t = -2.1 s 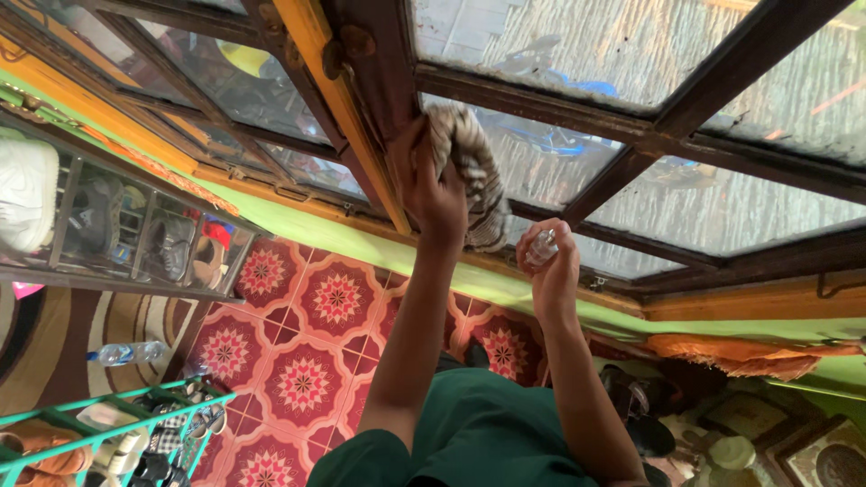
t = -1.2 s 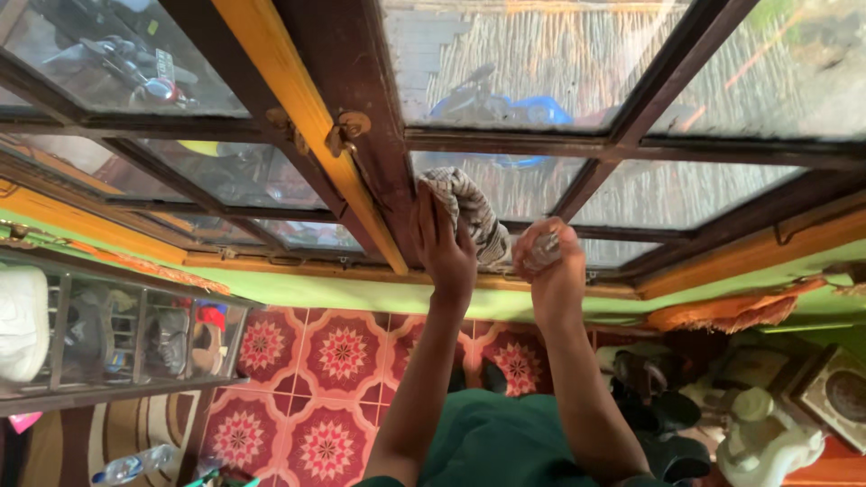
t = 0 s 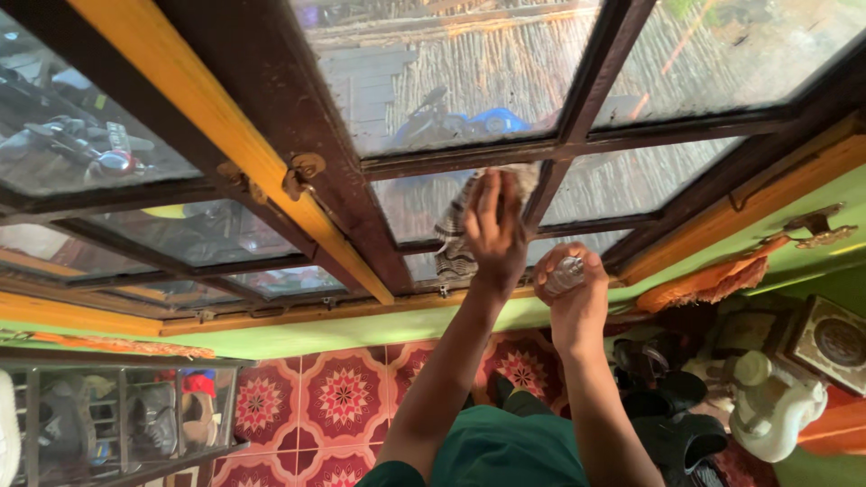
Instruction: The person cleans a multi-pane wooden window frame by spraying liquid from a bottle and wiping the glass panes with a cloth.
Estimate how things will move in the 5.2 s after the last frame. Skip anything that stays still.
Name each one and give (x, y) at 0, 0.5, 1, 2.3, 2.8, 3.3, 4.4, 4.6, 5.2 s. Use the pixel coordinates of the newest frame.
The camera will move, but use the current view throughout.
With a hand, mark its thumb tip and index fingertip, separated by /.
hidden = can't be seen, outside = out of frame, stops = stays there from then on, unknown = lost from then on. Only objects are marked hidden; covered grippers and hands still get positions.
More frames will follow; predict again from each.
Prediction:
striped grey-white cloth: (474, 210) (514, 209) (491, 245) (491, 237) (530, 215) (527, 224) (559, 191) (563, 189) (533, 182)
small clear spray bottle: (566, 275) (566, 272) (536, 284) (538, 274) (569, 262) (583, 254) (617, 263) (618, 261) (601, 260)
left hand: (504, 205)/(509, 173) (519, 215)/(523, 198) (489, 260)/(491, 237) (490, 244)/(496, 226) (513, 218)/(518, 195) (519, 220)/(513, 204) (542, 197)/(546, 168) (547, 198)/(551, 168) (530, 187)/(526, 163)
right hand: (592, 252)/(557, 267) (596, 249)/(559, 266) (565, 262)/(527, 281) (564, 252)/(532, 269) (595, 240)/(566, 248) (605, 233)/(577, 244) (648, 243)/(612, 252) (646, 241)/(613, 249) (630, 241)/(596, 248)

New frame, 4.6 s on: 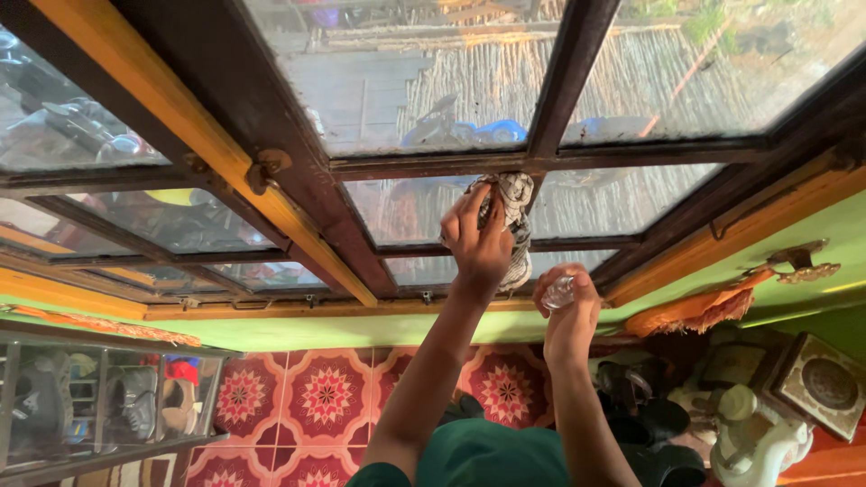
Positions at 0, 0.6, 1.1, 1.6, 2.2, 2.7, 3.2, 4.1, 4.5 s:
striped grey-white cloth: (511, 216) (483, 207) (455, 218) (373, 222) (431, 207) (482, 204) (394, 227) (480, 209) (496, 218)
small clear spray bottle: (559, 292) (540, 290) (498, 280) (446, 272) (495, 279) (523, 279) (454, 277) (522, 278) (532, 283)
left hand: (497, 224)/(500, 195) (481, 211)/(476, 188) (443, 219)/(443, 190) (360, 218)/(350, 199) (440, 214)/(427, 194) (477, 222)/(479, 198) (382, 231)/(371, 205) (481, 225)/(470, 201) (487, 237)/(494, 215)
right hand: (586, 275)/(557, 280) (567, 275)/(538, 278) (527, 263)/(500, 265) (470, 252)/(446, 262) (522, 262)/(499, 264) (552, 265)/(523, 269) (480, 256)/(452, 268) (554, 267)/(521, 271) (565, 269)/(532, 273)

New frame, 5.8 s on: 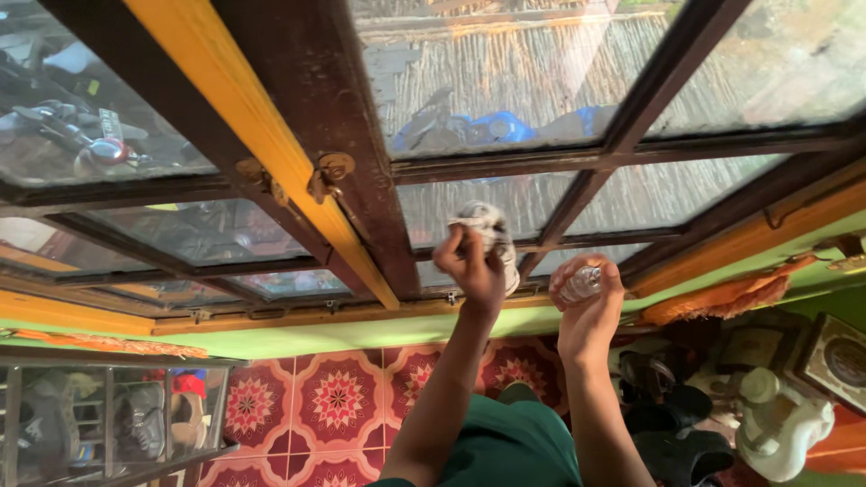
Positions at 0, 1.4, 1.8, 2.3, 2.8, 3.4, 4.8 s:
striped grey-white cloth: (487, 237) (441, 263) (482, 251) (520, 243) (437, 267) (458, 264) (377, 282)
small clear spray bottle: (582, 283) (554, 300) (569, 304) (584, 326) (508, 314) (553, 320) (458, 323)
left hand: (489, 237)/(471, 224) (428, 266)/(427, 244) (478, 256)/(471, 235) (513, 241)/(518, 231) (412, 265)/(412, 250) (447, 270)/(445, 258) (381, 281)/(364, 279)
right hand: (613, 265)/(579, 273) (585, 278)/(551, 290) (603, 284)/(565, 293) (619, 310)/(583, 316) (532, 293)/(506, 304) (582, 300)/(552, 310) (479, 306)/(455, 315)

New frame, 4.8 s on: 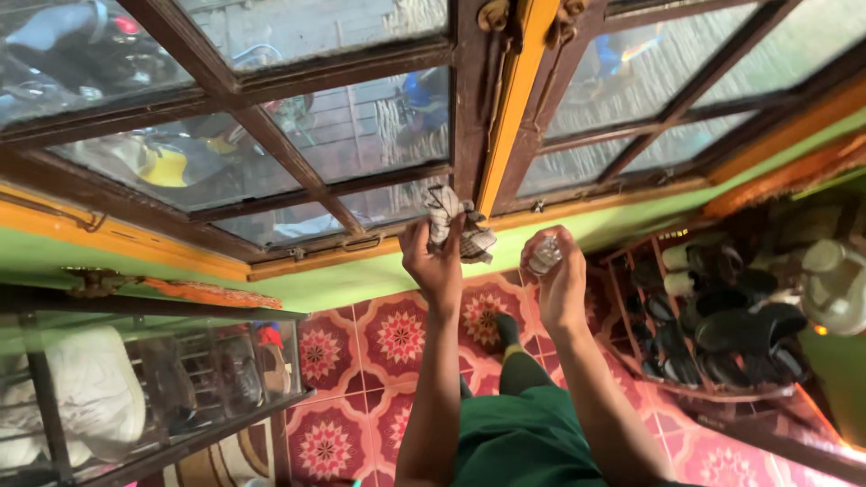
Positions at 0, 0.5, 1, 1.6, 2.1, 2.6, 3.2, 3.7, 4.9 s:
striped grey-white cloth: (455, 221) (448, 201) (467, 173) (544, 157) (603, 117) (609, 87) (618, 106) (641, 101) (624, 106)
small clear spray bottle: (545, 253) (522, 207) (544, 158) (616, 153) (659, 167) (665, 167) (685, 160) (692, 152) (688, 150)
left hand: (459, 220)/(441, 219) (433, 191)/(414, 190) (456, 164)/(436, 159) (533, 160)/(526, 149) (577, 118)/(584, 99) (603, 116)/(610, 87) (605, 107)/(637, 79) (640, 90)/(667, 63) (610, 86)/(644, 53)
right hand: (567, 233)/(540, 246) (547, 185)/(517, 199) (566, 134)/(540, 145) (641, 133)/(611, 145) (690, 150)/(653, 157) (701, 153)/(665, 157) (731, 145)/(690, 147) (739, 138)/(698, 136) (736, 134)/(693, 136)

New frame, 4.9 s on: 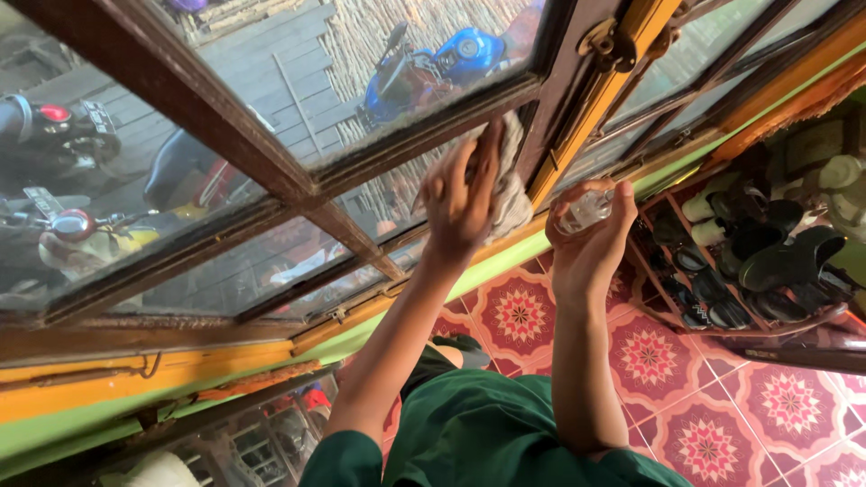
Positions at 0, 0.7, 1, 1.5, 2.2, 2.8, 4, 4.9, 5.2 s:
striped grey-white cloth: (503, 180) (446, 238) (427, 241) (438, 237) (444, 227) (431, 219) (442, 220) (505, 160) (535, 151)
small clear spray bottle: (585, 211) (518, 214) (445, 241) (460, 242) (525, 221) (554, 213) (568, 216) (601, 208) (608, 217)
left hand: (489, 157)/(501, 129) (422, 233)/(419, 208) (432, 234)/(425, 221) (428, 239)/(434, 222) (422, 225)/(408, 199) (426, 217)/(398, 201) (428, 226)/(409, 203) (484, 192)/(507, 156) (539, 165)/(556, 128)
right hand: (631, 186)/(587, 194) (544, 184)/(511, 205) (459, 212)/(436, 235) (474, 217)/(455, 232) (556, 192)/(521, 210) (594, 182)/(549, 197) (620, 188)/(566, 201) (653, 183)/(599, 193) (663, 193)/(607, 204)

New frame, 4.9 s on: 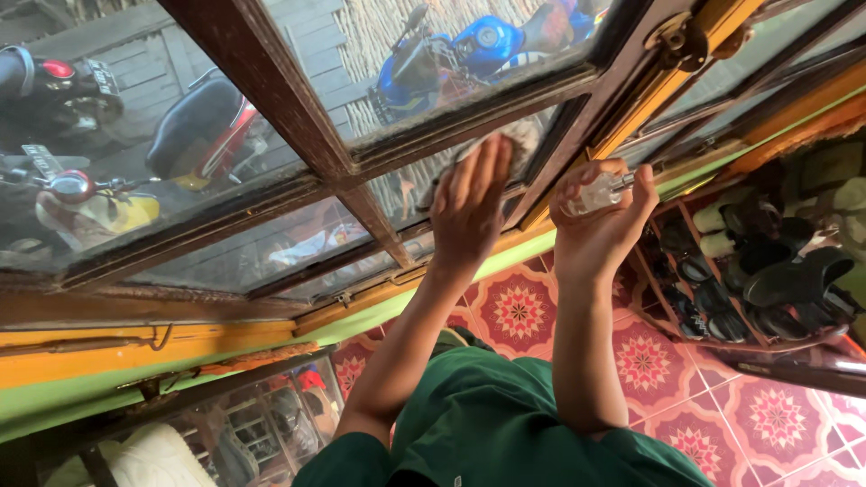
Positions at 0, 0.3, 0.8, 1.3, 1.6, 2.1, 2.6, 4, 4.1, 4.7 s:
striped grey-white cloth: (503, 146) (534, 138) (519, 160) (461, 186) (449, 192) (453, 193) (528, 152) (476, 217) (485, 217) (519, 194)
small clear spray bottle: (597, 193) (604, 202) (592, 202) (572, 195) (556, 196) (552, 199) (601, 201) (595, 190) (590, 191) (623, 195)
left hand: (482, 178)/(506, 141) (537, 152)/(555, 114) (522, 178)/(533, 148) (468, 202)/(466, 178) (455, 203)/(451, 176) (455, 201)/(438, 181) (530, 176)/(538, 151) (445, 238)/(443, 219) (474, 236)/(454, 219) (505, 204)/(507, 190)
right hand: (648, 169)/(595, 179) (658, 179)/(603, 189) (638, 177)/(588, 193) (619, 168)/(570, 178) (600, 169)/(556, 179) (596, 172)/(549, 184) (653, 177)/(600, 188) (651, 169)/(600, 171) (644, 167)/(594, 173) (686, 178)/(619, 187)

